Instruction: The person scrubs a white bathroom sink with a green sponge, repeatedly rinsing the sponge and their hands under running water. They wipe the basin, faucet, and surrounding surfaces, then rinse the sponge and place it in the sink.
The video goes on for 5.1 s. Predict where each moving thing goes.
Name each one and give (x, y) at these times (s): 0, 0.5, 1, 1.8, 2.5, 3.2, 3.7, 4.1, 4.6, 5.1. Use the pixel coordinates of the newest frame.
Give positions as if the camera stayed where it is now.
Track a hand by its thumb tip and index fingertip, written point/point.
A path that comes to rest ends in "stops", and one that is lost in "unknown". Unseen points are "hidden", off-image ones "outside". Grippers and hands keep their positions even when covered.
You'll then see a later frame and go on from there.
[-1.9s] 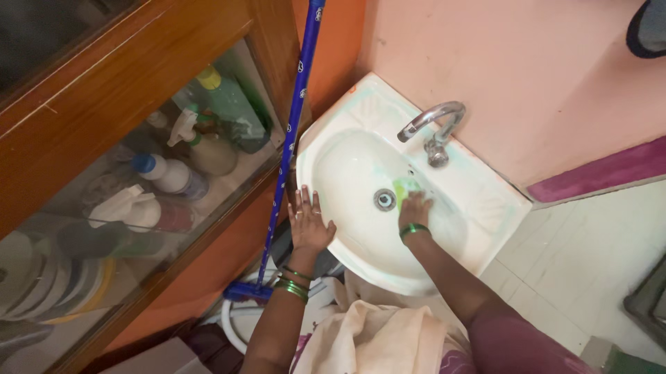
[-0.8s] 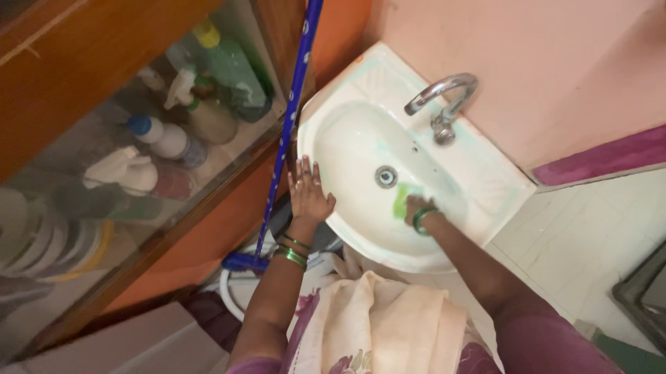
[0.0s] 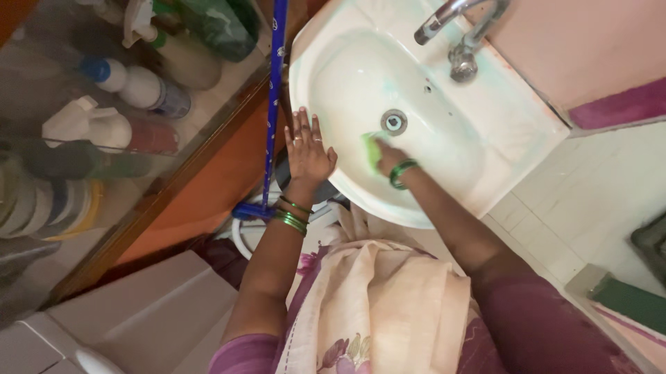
green sponge: (374, 150) (412, 167) (439, 195) (486, 144) (464, 93) (416, 89) (413, 32) (375, 7) (370, 10) (367, 22)
left hand: (331, 149)/(311, 116) (352, 162)/(335, 128) (362, 169)/(350, 132) (357, 167)/(338, 132) (335, 160)/(309, 129) (340, 159)/(315, 128) (340, 157)/(317, 125) (334, 153)/(314, 120) stops
right hand: (380, 162)/(375, 140) (412, 179)/(412, 178) (450, 207)/(435, 189) (484, 164)/(486, 144) (443, 118)/(469, 78) (410, 105)/(423, 79) (394, 44)/(429, 19) (362, 45)/outside (358, 28)/outside (359, 32)/(372, 8)

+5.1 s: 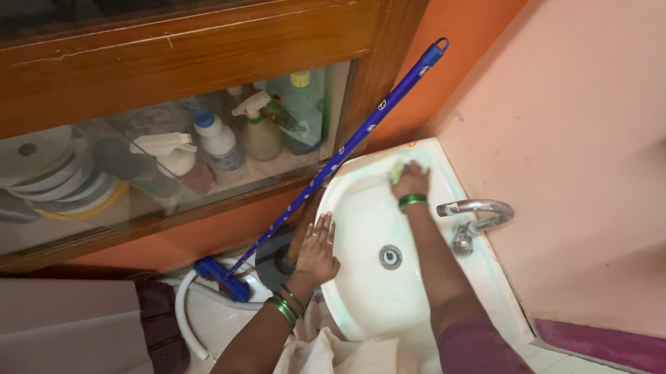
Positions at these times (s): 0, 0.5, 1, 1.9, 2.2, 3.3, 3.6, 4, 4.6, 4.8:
green sponge: (399, 172) (367, 179) (416, 170) (408, 165) (348, 196) (343, 234) (378, 214) (380, 198) (364, 181) (342, 193)
left hand: (332, 258)/(329, 221) (331, 255)/(327, 215) (329, 255)/(324, 216) (331, 254)/(324, 213) (328, 253)/(323, 212) (327, 254)/(325, 213) (331, 251)/(326, 212) (331, 254)/(327, 214) (344, 247)/(323, 211) (319, 233)/(288, 207)
right hand: (390, 175)/(406, 165) (358, 188)/(371, 169) (402, 175)/(420, 164) (385, 175)/(417, 155) (342, 212)/(352, 182) (346, 256)/(341, 233) (370, 230)/(373, 209) (367, 213)/(381, 192) (352, 199)/(366, 174) (343, 214)/(343, 187)

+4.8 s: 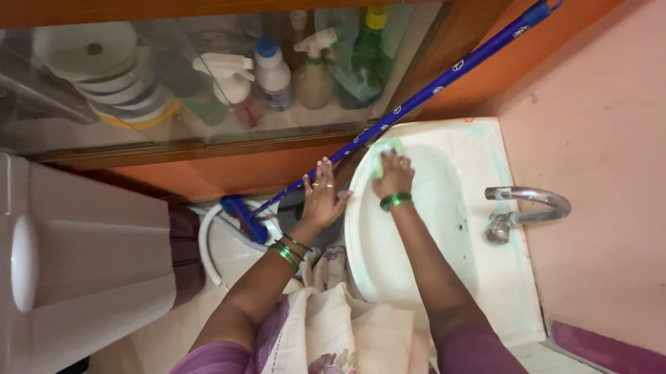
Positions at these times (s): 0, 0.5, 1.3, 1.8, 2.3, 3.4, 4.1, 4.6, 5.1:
green sponge: (384, 156) (356, 183) (367, 284) (409, 293) (406, 283) (418, 292) stops
chrome faucet knob: (496, 233) (496, 233) (496, 233) (496, 233) (496, 233) (481, 240) (482, 234) (488, 240) (481, 243)
left hand: (351, 192)/(326, 160) (353, 202)/(334, 167) (360, 259)/(360, 216) (359, 253)/(362, 218) (363, 256)/(371, 229) (362, 248)/(359, 230) (361, 249)/(357, 232) (362, 253)/(360, 233) (413, 197)/(420, 197)
right hand: (378, 181)/(383, 153) (364, 202)/(361, 177) (377, 295)/(367, 279) (401, 295)/(402, 284) (409, 255)/(423, 248) (478, 219)/(478, 224) (471, 222)/(470, 224) (470, 234)/(492, 241) (446, 191)/(442, 195)

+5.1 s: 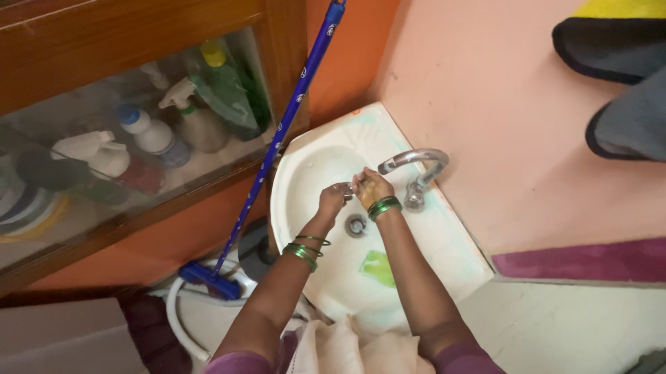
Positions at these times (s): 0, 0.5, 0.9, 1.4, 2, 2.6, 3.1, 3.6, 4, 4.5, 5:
left hand: (344, 187)/(351, 185) (349, 179)/(361, 176) (347, 170)/(362, 165) (348, 166)/(365, 165) (360, 160)/(373, 161) (362, 162)/(375, 161) (371, 149)/(380, 143) (426, 155)/(432, 150) (358, 167)/(369, 171) (350, 169)/(364, 166) (352, 164)/(368, 163)
right hand: (368, 170)/(367, 175) (355, 182)/(355, 181) (384, 180)/(373, 174) (388, 178)/(381, 172) (394, 177)/(385, 168) (392, 177)/(385, 169) (396, 158)/(389, 151) (465, 165)/(458, 155) (418, 176)/(413, 176) (387, 180)/(379, 173) (389, 179)/(382, 171)

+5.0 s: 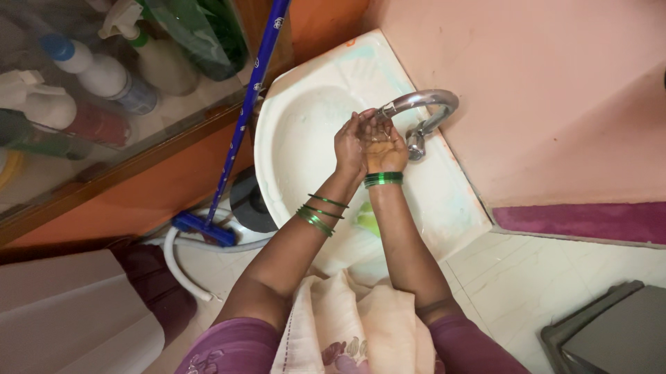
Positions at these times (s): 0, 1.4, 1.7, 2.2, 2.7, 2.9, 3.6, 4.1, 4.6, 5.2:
left hand: (354, 113)/(372, 112) (363, 123)/(369, 120) (327, 158)/(322, 145) (310, 174)/(303, 158) (308, 174)/(304, 156) (314, 161)/(306, 144) (387, 110)/(397, 104) (384, 113)/(404, 110) (370, 109)/(387, 113) (396, 129)/(394, 118)
right hand: (395, 129)/(387, 120) (362, 136)/(394, 119) (350, 114)/(387, 80) (338, 94)/(361, 60) (342, 143)/(337, 143) (354, 141)/(341, 137) (421, 124)/(409, 111) (428, 131)/(418, 121) (407, 133)/(397, 120) (401, 134)/(393, 128)

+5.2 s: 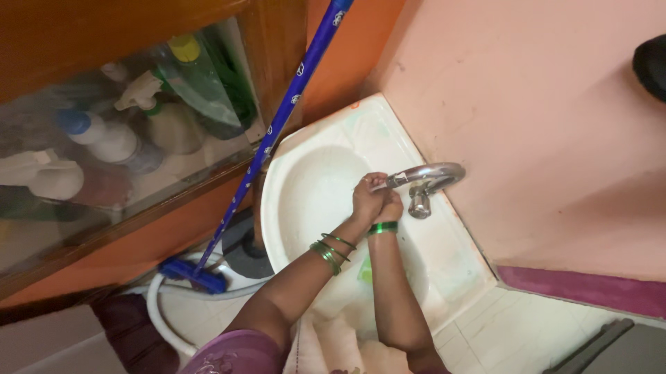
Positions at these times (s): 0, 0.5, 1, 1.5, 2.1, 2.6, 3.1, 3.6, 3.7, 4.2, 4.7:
left hand: (385, 189)/(383, 176) (351, 183)/(349, 175) (315, 206)/(313, 193) (281, 196)/(276, 182) (291, 210)/(277, 177) (344, 191)/(358, 188) (344, 188)/(362, 187) (388, 194)/(392, 184) (400, 204)/(393, 179) (333, 190)/(322, 174) (310, 188)/(305, 176)
right hand: (390, 187)/(382, 181) (381, 143)/(395, 129) (348, 137)/(372, 112) (311, 147)/(330, 111) (312, 221)/(308, 197) (380, 201)/(368, 193) (380, 201)/(373, 196) (400, 192)/(392, 186) (406, 183)/(399, 179) (351, 139)/(380, 117) (313, 159)/(323, 120)

